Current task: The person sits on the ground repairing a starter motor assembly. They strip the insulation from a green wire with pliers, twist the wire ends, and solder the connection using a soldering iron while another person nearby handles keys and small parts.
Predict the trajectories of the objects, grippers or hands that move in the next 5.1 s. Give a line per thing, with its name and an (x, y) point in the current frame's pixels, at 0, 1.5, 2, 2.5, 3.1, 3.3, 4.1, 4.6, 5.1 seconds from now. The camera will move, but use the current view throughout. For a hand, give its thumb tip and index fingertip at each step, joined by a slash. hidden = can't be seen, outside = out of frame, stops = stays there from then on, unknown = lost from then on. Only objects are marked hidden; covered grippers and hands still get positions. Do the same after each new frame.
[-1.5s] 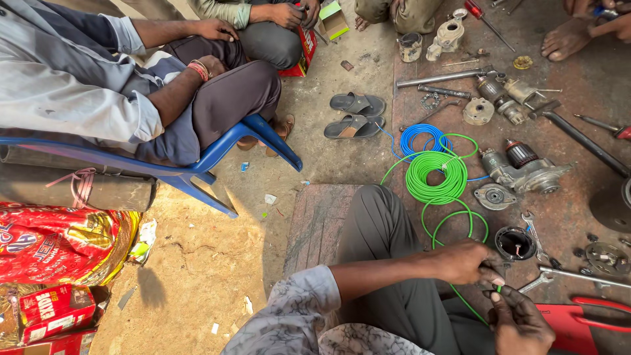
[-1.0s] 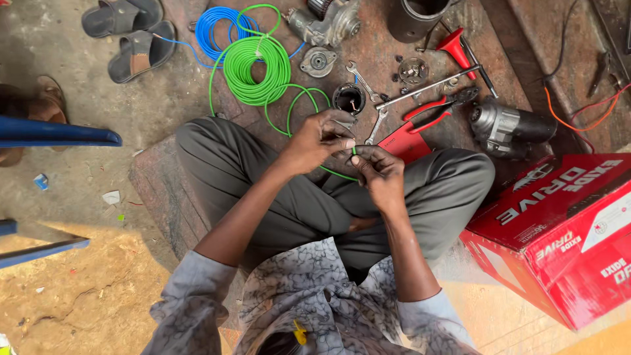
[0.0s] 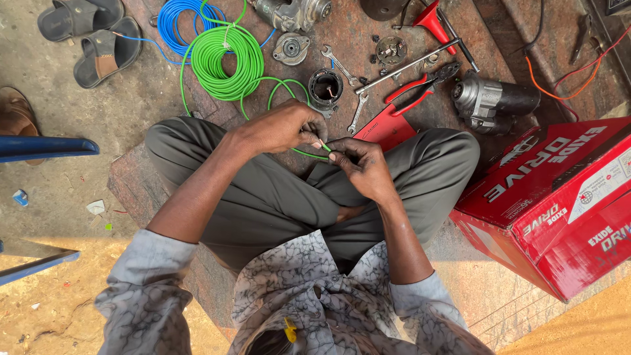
green wire: (326, 149) (349, 113) (351, 105) (362, 111) (369, 114) (371, 110) (379, 110) (385, 105) (385, 104)
left hand: (317, 148)/(322, 137) (327, 89)/(323, 74) (346, 93)/(339, 86) (354, 104)/(337, 92) (365, 105)/(347, 87) (366, 103)/(358, 94) (374, 103)/(366, 96) (374, 108)/(379, 96) (357, 118)/(380, 101)
right hand: (332, 158)/(327, 148) (348, 118)/(349, 114) (356, 114)/(354, 107) (367, 118)/(365, 109) (372, 112)/(370, 116) (372, 110)/(371, 114) (383, 113)/(383, 112) (385, 112)/(386, 111) (387, 110)/(387, 110)

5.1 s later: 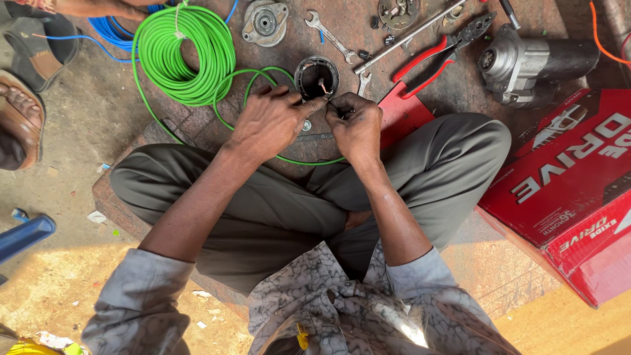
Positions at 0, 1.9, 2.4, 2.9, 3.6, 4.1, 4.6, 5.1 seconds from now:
green wire: (328, 101) (264, 136) (264, 119) (333, 136) (320, 74) (313, 78) (314, 102) (270, 128)
left hand: (297, 121)/(321, 98) (300, 108)/(319, 81) (296, 107)/(336, 76) (292, 84)/(333, 71) (280, 89)/(310, 60) (295, 87)/(280, 86) (305, 120)/(315, 110) (279, 146)/(284, 126)

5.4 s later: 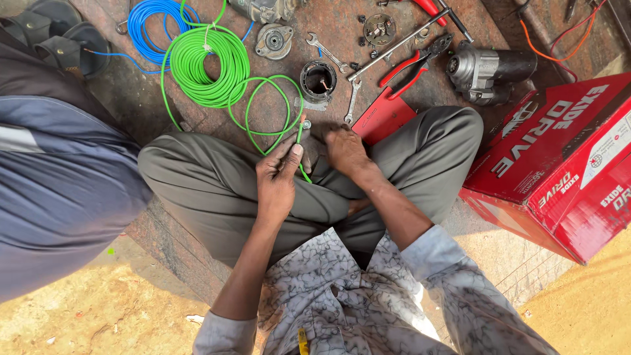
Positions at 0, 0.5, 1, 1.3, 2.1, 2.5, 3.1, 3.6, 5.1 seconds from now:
green wire: (300, 135) (324, 139) (323, 143) (321, 145) (320, 148) (322, 153) (311, 146) (310, 148) (328, 128)
thin hacksaw blade piece: hidden (326, 129) (324, 133) (333, 138) (340, 117) (317, 140) (356, 118) (313, 135) (358, 95)
left hand: (302, 148)/(305, 126) (322, 148)/(326, 129) (319, 154)/(325, 134) (318, 155)/(326, 137) (315, 157)/(330, 137) (316, 161)/(332, 141) (310, 154)/(315, 137) (305, 154)/(311, 146) (334, 132)/(339, 126)
right hand: (331, 145)/(329, 129) (341, 145)/(343, 135) (343, 145)/(346, 138) (344, 142)/(349, 138) (348, 138)/(350, 132) (336, 156)/(339, 148) (361, 138)/(364, 137) (335, 150)/(338, 140) (349, 97)/(354, 87)

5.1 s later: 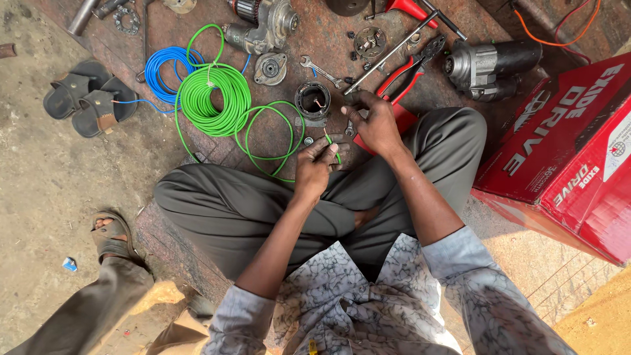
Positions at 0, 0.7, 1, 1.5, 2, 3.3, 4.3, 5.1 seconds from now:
green wire: (329, 141) (329, 121) (332, 122) (333, 122) (334, 124) (325, 123) (302, 116) (307, 121)
black cylindrical motor housing: (313, 101) (313, 101) (313, 101) (313, 101) (313, 101) (318, 103) (327, 111) (327, 111)
thin hacksaw blade piece: (353, 106) (354, 98) (357, 101) (358, 103) (359, 103) hidden (365, 126) (386, 124)
left hand: (336, 145)/(340, 138) (335, 125)/(341, 125) (338, 127)/(339, 120) (338, 127)/(338, 124) (338, 129)/(339, 125) (323, 121)/(329, 125) (302, 118)/(299, 114) (308, 122)/(308, 114)
right hand: (345, 110)/(349, 99) (361, 100)/(360, 98) (363, 103)/(363, 99) (364, 104)/(364, 101) (365, 106)/(365, 102) (334, 120)/(331, 73) (357, 132)/(365, 109) (339, 134)/(339, 110)

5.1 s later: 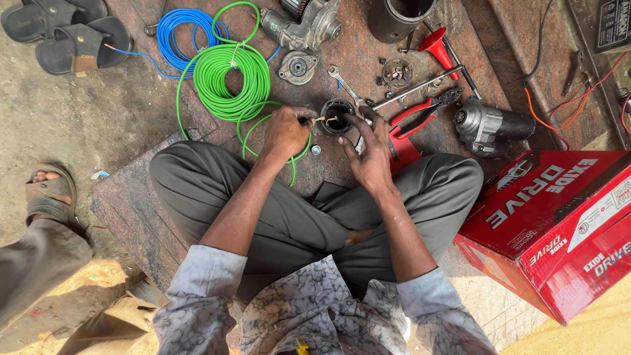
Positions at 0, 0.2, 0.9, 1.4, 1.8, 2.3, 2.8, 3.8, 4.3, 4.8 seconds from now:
green wire: (313, 120) (316, 121) (317, 124) (320, 126) (321, 126) (317, 127) (316, 129) (309, 131) (306, 145) (320, 156)
thin hacksaw blade piece: (391, 148) (391, 148) (391, 148) (391, 148) (391, 148) (391, 148) (391, 148) (391, 148) (384, 137) (379, 144)
left hand: (313, 122)/(315, 114) (313, 121)/(315, 114) (316, 125)/(317, 119) (317, 127)/(319, 123) (317, 127)/(319, 123) (315, 129)/(318, 124) (316, 131)/(318, 125) (307, 132)/(308, 127) (291, 121)/(273, 86) (334, 149)/(332, 94)
right hand: (343, 142)/(350, 119) (333, 134)/(327, 115) (344, 136)/(332, 118) (344, 138)/(328, 124) (376, 133)/(370, 114) (416, 133)/(416, 120) (407, 135)/(404, 123) (406, 135)/(405, 125) (395, 152)/(400, 135) (384, 149)/(393, 136)

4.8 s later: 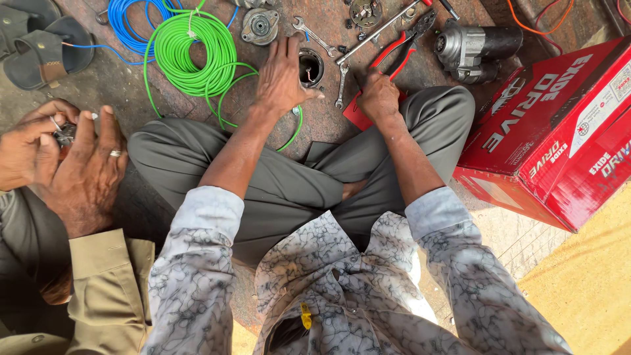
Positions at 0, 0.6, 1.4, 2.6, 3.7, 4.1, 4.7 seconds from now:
black cylindrical motor housing: (308, 69) (305, 68) (306, 66) (306, 62) (306, 61) (303, 59) (302, 55)
thin hacksaw blade piece: (359, 85) (320, 88) stops
left hand: (312, 98)/(297, 36) (309, 96)/(301, 35) (306, 92)/(304, 38) (305, 88)/(302, 33) (304, 86)/(304, 30) (299, 86)/(297, 28) (298, 82)/(295, 25)
right hand: (366, 91)/(373, 75) (329, 101)/(331, 94) (324, 106)/(326, 97) (324, 114)/(328, 103) (323, 101)/(328, 91) (322, 106)/(326, 94) (323, 101)/(327, 91)

